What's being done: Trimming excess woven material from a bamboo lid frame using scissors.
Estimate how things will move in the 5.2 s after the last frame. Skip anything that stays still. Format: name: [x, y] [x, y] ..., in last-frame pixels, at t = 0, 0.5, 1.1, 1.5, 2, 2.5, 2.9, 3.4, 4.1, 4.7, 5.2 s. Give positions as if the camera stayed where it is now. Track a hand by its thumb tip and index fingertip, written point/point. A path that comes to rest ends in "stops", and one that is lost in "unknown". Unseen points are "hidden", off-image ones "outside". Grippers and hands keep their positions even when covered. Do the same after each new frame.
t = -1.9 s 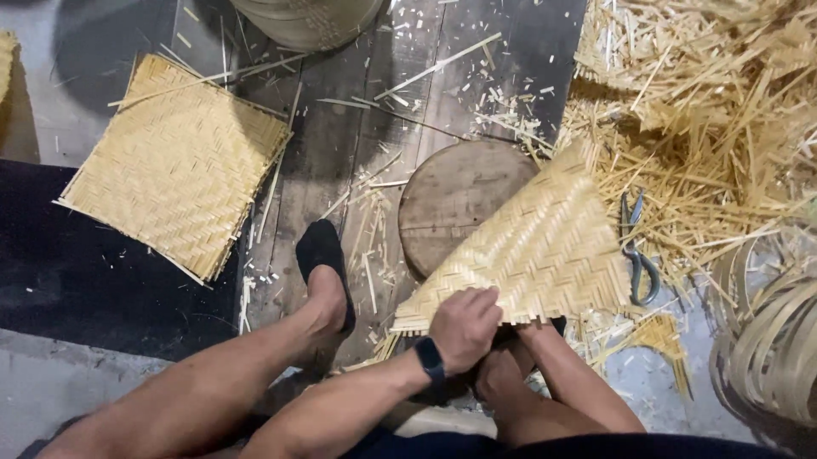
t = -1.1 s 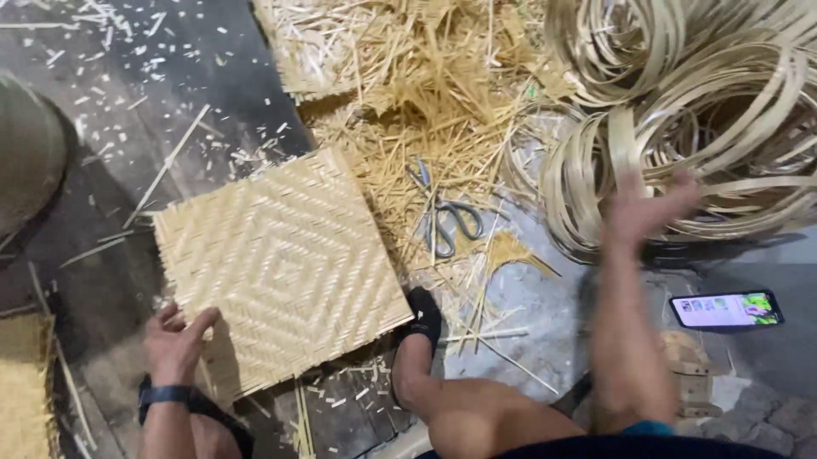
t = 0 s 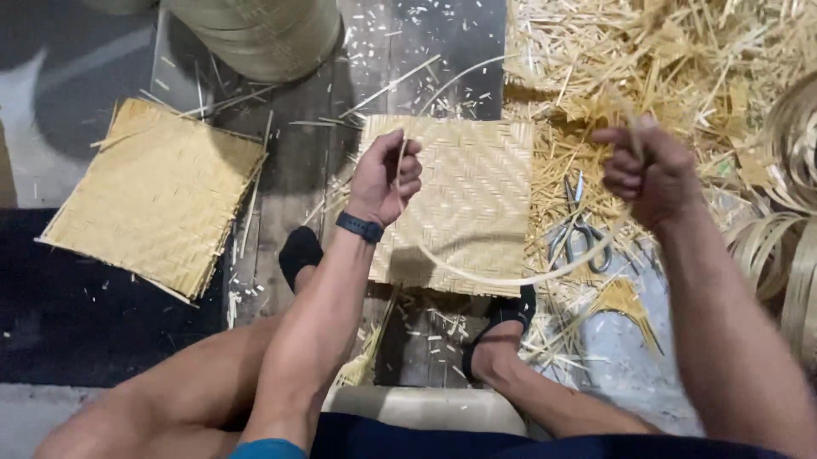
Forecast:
woven bamboo mat: [449, 204] [449, 204] [449, 204] [449, 204] [449, 204] [450, 175] [432, 200] [434, 199] [426, 201] [424, 211] [434, 212]
bamboo hoop: [517, 168] [470, 145] [442, 182] [442, 185] [440, 199] [450, 189] [435, 199] [435, 204] [426, 205] [424, 213] [434, 214]
left hand: [396, 130]/[413, 150] [359, 123]/[369, 143] [366, 174]/[361, 166] [370, 186]/[365, 175] [368, 201]/[364, 193] [446, 118]/[445, 107] [434, 130]/[431, 131] [429, 126]/[422, 131] [363, 155]/[357, 158] [346, 184]/[364, 188] [356, 154]/[371, 165]
right hand: [646, 113]/[606, 144] [578, 163]/[579, 133] [512, 190]/[518, 170] [507, 190]/[515, 185] [506, 201]/[512, 198] [403, 255]/[413, 210] [448, 171]/[449, 161] [485, 146]/[488, 147] [521, 148]/[514, 156] [500, 199]/[479, 201] [524, 212]/[501, 206]

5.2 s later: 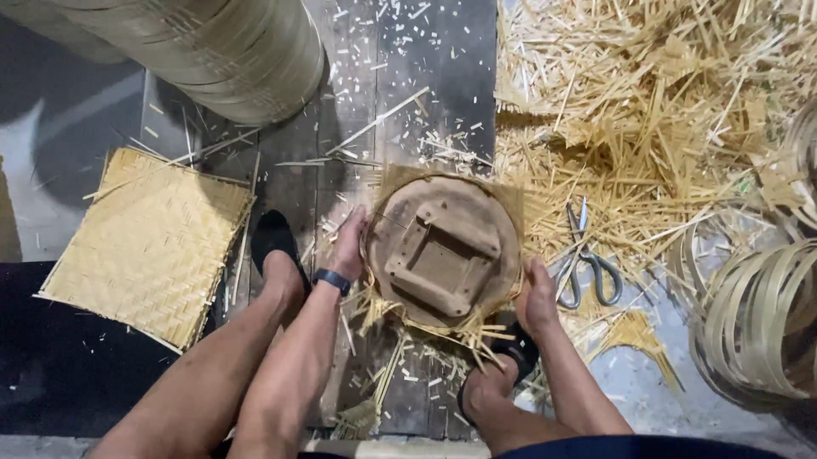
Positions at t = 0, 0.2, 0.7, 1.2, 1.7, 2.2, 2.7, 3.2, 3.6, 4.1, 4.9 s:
blue-handled scissors: [582, 254] [576, 244] [560, 270] [620, 297] [667, 279] [604, 290] [558, 287] [538, 256] [530, 250] [523, 231] [524, 237]
left hand: [356, 199]/[376, 204] [419, 214]/[379, 204] [479, 255]/[456, 215] [491, 270]/[476, 219] [493, 271]/[480, 219] [486, 270]/[468, 219] [485, 270]/[469, 221] [481, 277]/[474, 222] [471, 291]/[483, 236] [470, 293]/[481, 238] [484, 277]/[450, 241]
right hand: [540, 253]/[516, 243] [559, 262]/[581, 250] [561, 282]/[562, 288] [628, 323]/[632, 319] [677, 262]/[700, 260] [603, 292]/[609, 285] [543, 298]/[562, 293] [531, 266]/[551, 256] [528, 262]/[551, 255] [519, 240]/[548, 226] [523, 252]/[547, 240]

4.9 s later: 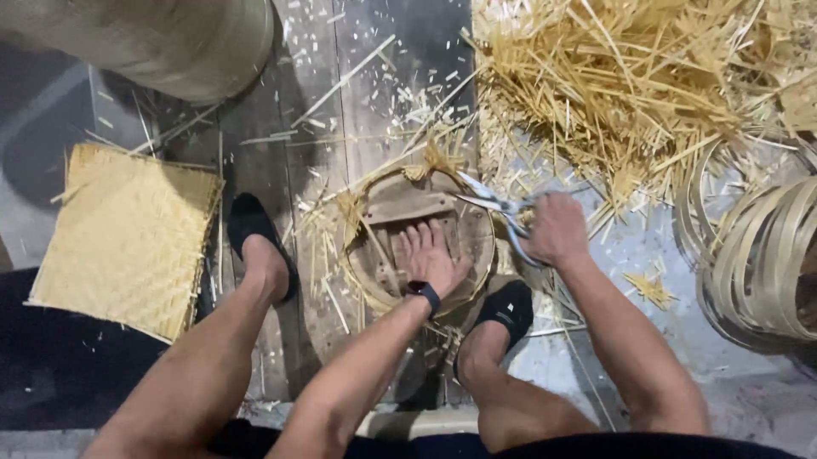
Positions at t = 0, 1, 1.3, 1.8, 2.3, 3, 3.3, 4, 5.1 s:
round wooden mold: [420, 240] [415, 245] [410, 247] [416, 251] [415, 253] [411, 249] [405, 247] [411, 245] [421, 250]
blue-handled scissors: [508, 209] [500, 204] [508, 218] [484, 213] [495, 237] [482, 209] [495, 224] [507, 220] [490, 204]
left hand: [469, 256]/[431, 220] [429, 286]/[441, 239] [464, 235]/[404, 203] [455, 281]/[436, 218] [451, 297]/[449, 231] [444, 293]/[445, 230] [460, 235]/[408, 220] [457, 285]/[431, 233] [417, 304]/[442, 263]
right hand: [510, 224]/[536, 209] [524, 217]/[539, 210] [510, 232]/[536, 214] [508, 229]/[523, 208] [498, 253]/[532, 238] [496, 227]/[518, 210] [498, 237]/[524, 215] [531, 231]/[540, 222] [512, 225]/[525, 202]

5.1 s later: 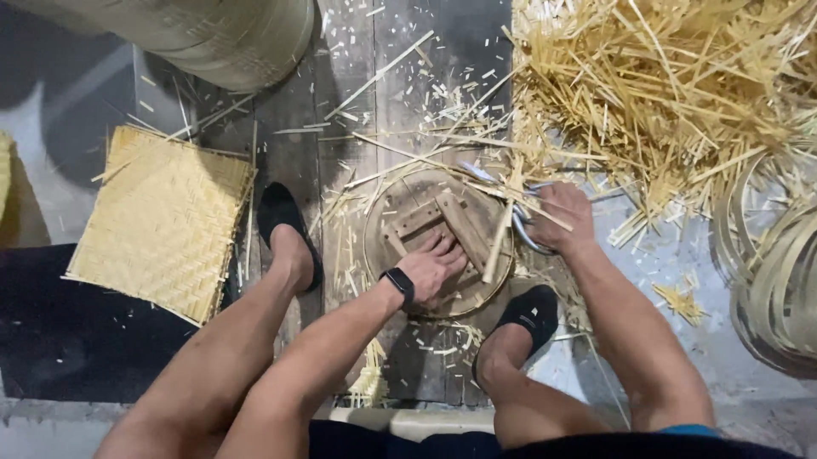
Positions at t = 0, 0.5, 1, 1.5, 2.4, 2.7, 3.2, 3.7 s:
woven bamboo mat: [438, 244] [436, 248] [449, 253] [449, 253] [454, 243] [445, 208] [431, 179] [365, 153]
round wooden mold: [438, 244] [436, 248] [446, 253] [446, 253] [454, 243] [445, 205] [444, 180] [500, 272]
bamboo hoop: [438, 244] [436, 250] [449, 255] [449, 255] [454, 243] [445, 208] [430, 179] [365, 153]
blue-handled scissors: [513, 198] [516, 203] [595, 211] stops
left hand: [432, 296]/[459, 257] [429, 287]/[457, 271] [473, 181]/[472, 175] [456, 168]/[450, 169] [394, 275]/[389, 276] [419, 281]/[418, 279] [393, 229]/[374, 215] [287, 152]/[288, 136]
right hand: [531, 222]/[546, 200] [530, 219]/[545, 211] [560, 239]/[574, 232] [513, 253]/[520, 256] [525, 266]/[525, 267] [510, 248]/[511, 254] [435, 192]/[444, 184] [531, 223]/[491, 210]

